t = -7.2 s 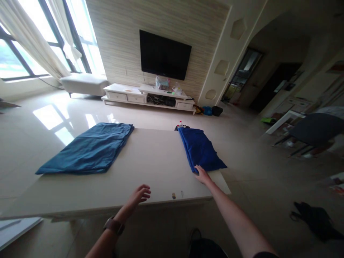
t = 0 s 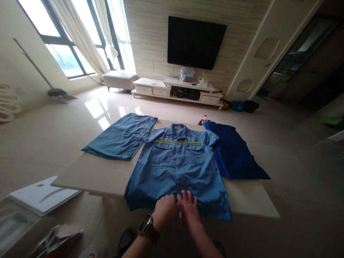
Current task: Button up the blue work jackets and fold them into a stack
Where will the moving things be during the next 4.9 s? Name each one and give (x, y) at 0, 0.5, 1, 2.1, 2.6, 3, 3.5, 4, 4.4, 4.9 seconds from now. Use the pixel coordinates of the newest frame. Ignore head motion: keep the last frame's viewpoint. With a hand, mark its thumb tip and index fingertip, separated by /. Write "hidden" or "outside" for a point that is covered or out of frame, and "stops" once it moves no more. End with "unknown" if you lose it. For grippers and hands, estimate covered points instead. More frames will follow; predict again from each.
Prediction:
left hand: (178, 199)/(174, 204) (176, 202)/(174, 205) (183, 192)/(181, 194) (183, 185)/(180, 188) (184, 186)/(179, 192) (184, 188)/(183, 189) (187, 203)/(185, 206) (181, 186)/(174, 185) (177, 193)/(175, 187) (177, 186)/(179, 185)
right hand: (182, 207)/(176, 197) (186, 202)/(180, 202) (190, 187)/(187, 189) (186, 188)/(184, 186) (187, 187)/(185, 189) (187, 187)/(185, 189) (198, 182)/(196, 184) (199, 183)/(198, 185) (198, 185)/(196, 187) (182, 192)/(183, 185)

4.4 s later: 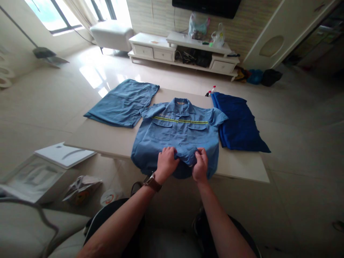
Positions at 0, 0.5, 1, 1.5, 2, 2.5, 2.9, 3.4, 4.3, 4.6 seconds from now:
light blue work jacket with chest pockets: (177, 138) (178, 137) (177, 138) (177, 142) (177, 143) (178, 144) (177, 145) (176, 153) (179, 153) (179, 154)
left hand: (177, 158)/(176, 154) (177, 153)/(179, 151) (180, 155)/(180, 160) (175, 165)/(182, 166) (180, 159)/(178, 155) (179, 158)/(180, 158) (176, 164)/(178, 162) (178, 162)/(174, 157) (181, 159)/(185, 158) (182, 160)/(186, 158)
right hand: (197, 152)/(196, 153) (182, 157)/(183, 152) (187, 153)/(184, 155) (195, 154)/(194, 154) (196, 156)/(195, 153) (186, 159)/(183, 158) (199, 155)/(195, 155) (194, 159)/(193, 156) (188, 159)/(189, 161) (188, 158)/(189, 160)

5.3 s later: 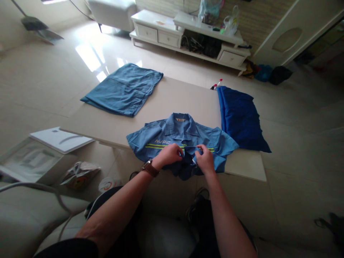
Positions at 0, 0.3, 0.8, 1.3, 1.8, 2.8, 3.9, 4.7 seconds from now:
light blue work jacket with chest pockets: (180, 148) (178, 151) (180, 152) (181, 152) (182, 152) (182, 158) outside (189, 124)
left hand: (180, 158)/(183, 156) (178, 158)/(178, 157) (180, 151)/(179, 149) (181, 152)/(183, 152) (183, 153)/(185, 156) (154, 145)/(154, 145) outside/(100, 236) (163, 93)/(161, 77)
right hand: (196, 152)/(194, 149) (191, 155)/(190, 156) (194, 148)/(194, 151) (185, 152)/(185, 150) (191, 152)/(188, 153) (200, 151)/(204, 141) outside (248, 105)/(250, 95)

